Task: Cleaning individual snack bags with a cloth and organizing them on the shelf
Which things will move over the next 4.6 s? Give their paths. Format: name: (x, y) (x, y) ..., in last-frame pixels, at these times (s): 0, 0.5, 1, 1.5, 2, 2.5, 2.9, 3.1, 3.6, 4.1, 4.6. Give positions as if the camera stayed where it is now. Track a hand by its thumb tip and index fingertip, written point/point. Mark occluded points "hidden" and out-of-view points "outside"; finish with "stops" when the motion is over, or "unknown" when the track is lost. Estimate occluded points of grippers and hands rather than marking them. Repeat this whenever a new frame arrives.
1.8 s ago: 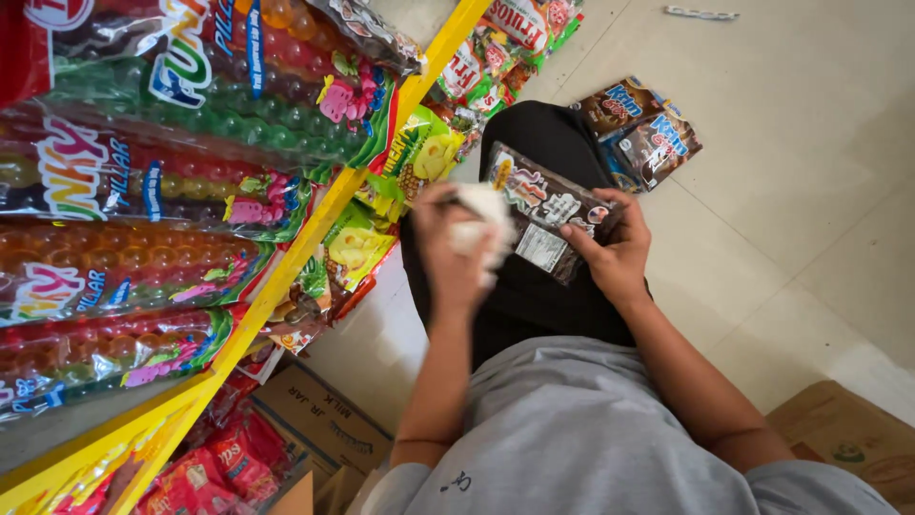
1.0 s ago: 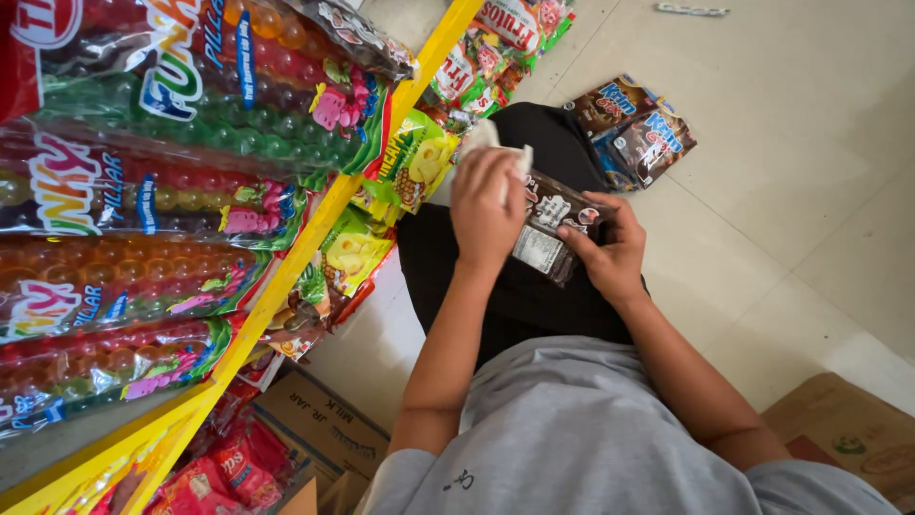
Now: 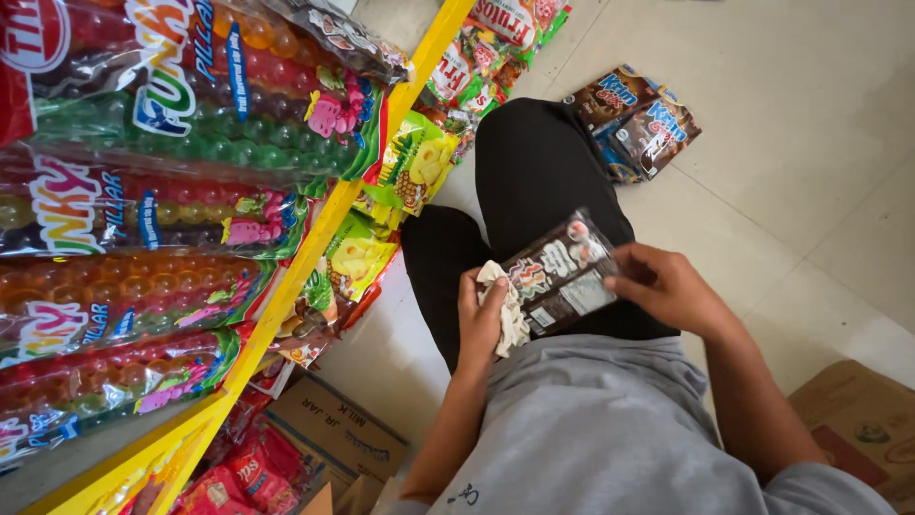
brown Krim Stix snack bag: (555, 278) (537, 256) (553, 268) (550, 272) (554, 273) (550, 276) (562, 199) (569, 187) (580, 200) (573, 210) (570, 207)
white wiping cloth: (503, 309) (535, 265) (505, 228) (507, 258) (513, 261) (500, 282) (487, 254) (525, 267) (514, 250) (502, 274) (496, 280)
left hand: (508, 283)/(496, 273) (591, 270)/(597, 252) (554, 209)/(550, 210) (571, 244)/(566, 240) (569, 238)/(566, 236) (526, 268)/(512, 240) (502, 246)/(489, 223) (555, 268)/(565, 244) (534, 246)/(520, 211) (529, 260)/(528, 252) (541, 257)/(540, 258)
right hand: (612, 288)/(612, 269) (581, 258)/(587, 239) (575, 258)/(586, 244) (577, 258)/(588, 241) (580, 262)/(591, 244) (568, 279)/(575, 271) (562, 262)/(557, 255) (562, 256)/(570, 261) (563, 267)/(567, 272) (553, 258)/(564, 211) (552, 259)/(564, 213)

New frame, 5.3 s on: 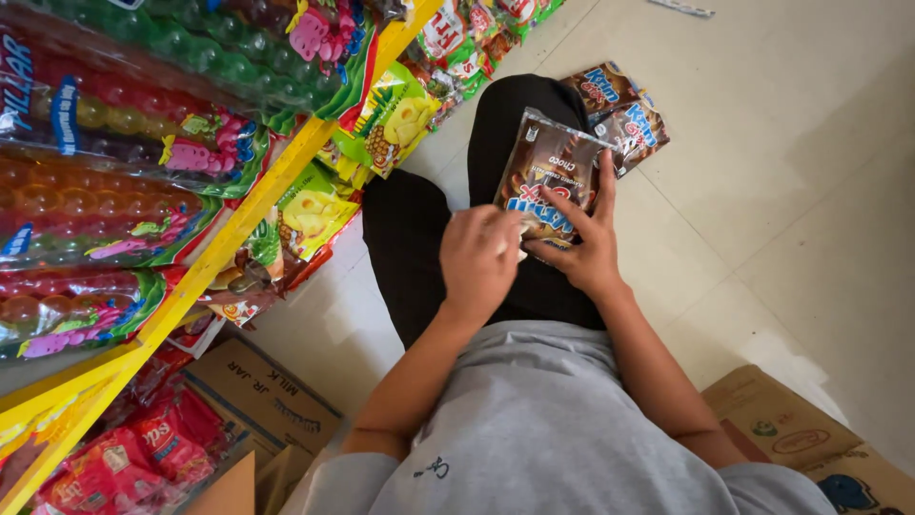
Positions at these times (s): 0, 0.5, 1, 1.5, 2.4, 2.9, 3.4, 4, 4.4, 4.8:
brown Krim Stix snack bag: (552, 183) (547, 183) (547, 183) (545, 183) (546, 188) (557, 195) stops
white wiping cloth: (500, 240) (471, 238) (466, 244) (493, 271) (502, 267) (514, 215) (516, 266) (502, 230) (511, 247) (484, 242)
left hand: (517, 221)/(520, 214) (520, 224)/(524, 214) (517, 230)/(525, 219) (516, 247)/(517, 243) (519, 235)/(513, 231) (534, 166)/(539, 165) (528, 235)/(519, 227) (514, 197)/(515, 196) (518, 209)/(516, 209) (537, 242)/(537, 243)
right hand: (523, 239)/(543, 188) (526, 240)/(540, 189) (523, 240)/(541, 189) (522, 237)/(538, 187) (521, 246)/(539, 191) (539, 229)/(559, 179) (545, 231)/(554, 181) (535, 208)/(543, 166) (538, 208)/(549, 166) (543, 219)/(546, 174)

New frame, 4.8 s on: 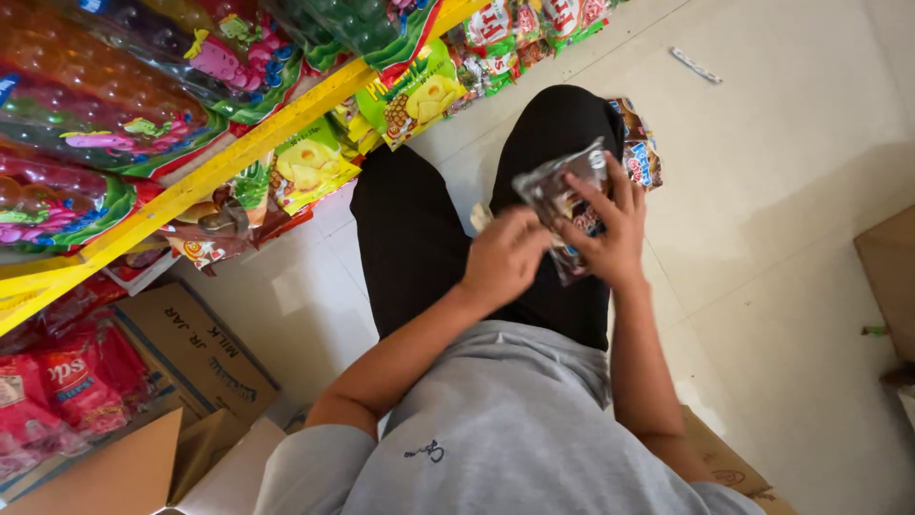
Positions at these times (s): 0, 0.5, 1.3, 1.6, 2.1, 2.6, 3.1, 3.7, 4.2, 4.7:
brown Krim Stix snack bag: (569, 205) (568, 211) (565, 213) (569, 215) (571, 214) (569, 215) (594, 226) (565, 211) (568, 214) (572, 230)
white wiping cloth: (492, 229) (495, 268) (492, 277) (523, 216) (531, 231) (539, 199) (521, 239) (551, 232) (503, 182) (508, 243)
left hand: (545, 239)/(545, 240) (510, 243)/(509, 237) (507, 249)/(512, 239) (550, 240)/(549, 202) (537, 237)/(549, 223) (543, 202)/(554, 192) (539, 248)/(527, 228) (578, 259)/(610, 241) (520, 206)/(557, 173) (519, 253)/(533, 223)
right hand: (551, 219)/(567, 175) (530, 250)/(567, 182) (533, 261)/(556, 184) (538, 255)/(558, 179) (534, 261)/(566, 172) (529, 259)/(562, 173) (623, 203)/(686, 173) (588, 242)/(609, 246) (602, 248)/(609, 261) (544, 261)/(568, 208)

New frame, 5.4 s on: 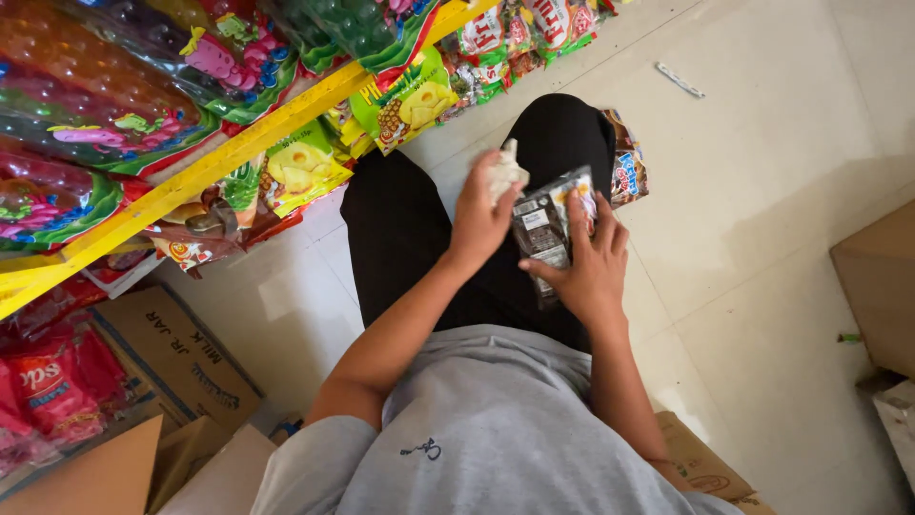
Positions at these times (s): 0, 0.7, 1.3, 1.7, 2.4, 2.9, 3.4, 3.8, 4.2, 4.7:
brown Krim Stix snack bag: (558, 233) (557, 245) (548, 255) (538, 260) (567, 210) (567, 206) (575, 214) (571, 215) (562, 213) (542, 253)
white wiping cloth: (502, 175) (522, 252) (533, 219) (536, 208) (514, 229) (510, 202) (517, 199) (531, 187) (525, 212) (527, 204)
left hand: (521, 186)/(496, 151) (544, 296)/(564, 273) (569, 250)/(591, 227) (573, 243)/(597, 223) (541, 255)/(553, 239) (536, 215)/(549, 198) (542, 211)/(548, 193) (536, 196)/(542, 177) (561, 231)/(545, 198) (544, 249)/(562, 213)
right hand: (519, 267)/(571, 192) (586, 232)/(609, 202) (600, 218)/(584, 224) (606, 219)/(589, 223) (602, 227)/(635, 192) (581, 248)/(647, 219) (571, 245)/(601, 231) (571, 248)/(604, 232) (578, 248)/(587, 258) (588, 238)/(607, 244)

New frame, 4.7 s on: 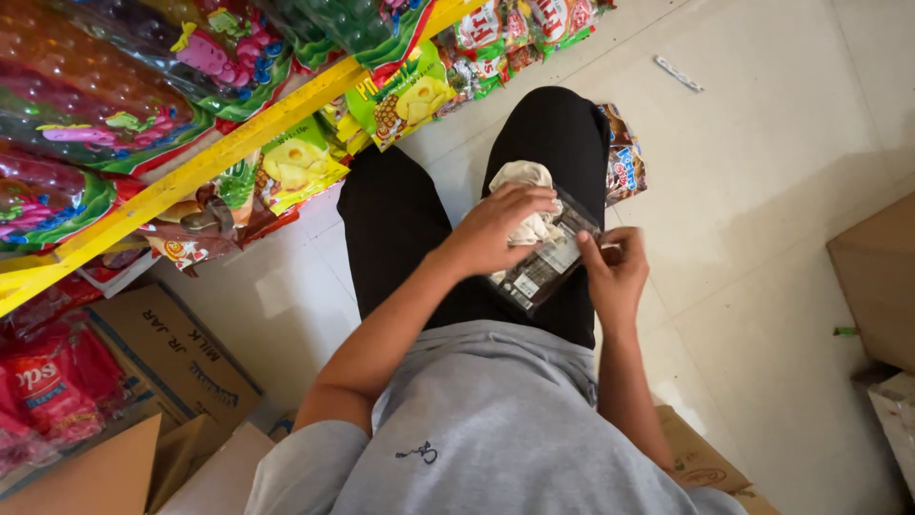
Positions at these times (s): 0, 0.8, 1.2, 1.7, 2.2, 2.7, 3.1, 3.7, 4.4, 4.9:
brown Krim Stix snack bag: (539, 250) (528, 255) (528, 256) (529, 257) (555, 225) (547, 229) (560, 230) (569, 213) (569, 210) (574, 193)
white wiping cloth: (523, 202) (506, 186) (505, 186) (522, 202) (519, 206) (492, 193) (516, 211) (497, 190) (558, 214) (569, 191)
left hand: (541, 246)/(558, 210) (544, 199)/(542, 188) (548, 199)/(544, 196) (567, 222)/(570, 222) (557, 230)/(561, 228) (533, 199)/(532, 198) (563, 243)/(572, 235) (535, 199)/(537, 198) (549, 210)/(559, 198) (574, 211)/(569, 172)
right hand: (585, 235)/(604, 241) (596, 232)/(585, 240) (594, 231)/(582, 240) (594, 231)/(583, 241) (609, 230)/(610, 248) (599, 234)/(608, 255) (589, 239)/(589, 214) (590, 229)/(608, 222) (596, 235)/(605, 217) (590, 222)/(598, 201)

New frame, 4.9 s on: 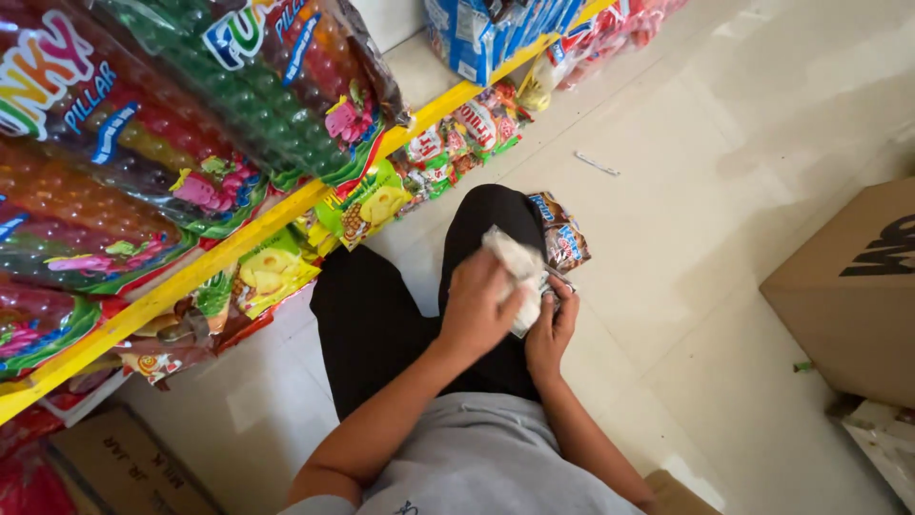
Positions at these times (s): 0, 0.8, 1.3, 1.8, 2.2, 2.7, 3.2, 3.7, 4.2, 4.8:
brown Krim Stix snack bag: (526, 275) (502, 285) (497, 286) (498, 290) (497, 287) (502, 288) (494, 283) (511, 280) (510, 297) (509, 308)
white wiping cloth: (518, 275) (477, 271) (473, 256) (459, 250) (492, 297) (450, 262) (499, 274) (477, 253) (481, 267) (546, 326)
left hand: (525, 291)/(515, 259) (493, 274)/(477, 258) (472, 271)/(481, 245) (437, 224)/(430, 205) (502, 332)/(513, 293) (450, 253)/(441, 222) (526, 307)/(514, 259) (486, 272)/(470, 252) (486, 276)/(478, 253) (559, 354)/(550, 324)
right hand: (545, 298)/(547, 279) (525, 294)/(526, 275) (520, 294)/(525, 274) (529, 300)/(549, 276) (532, 296)/(544, 274) (533, 295)/(549, 274) (527, 298)/(544, 267) (542, 288)/(572, 276) (541, 298)/(544, 285) (556, 318)/(548, 308)

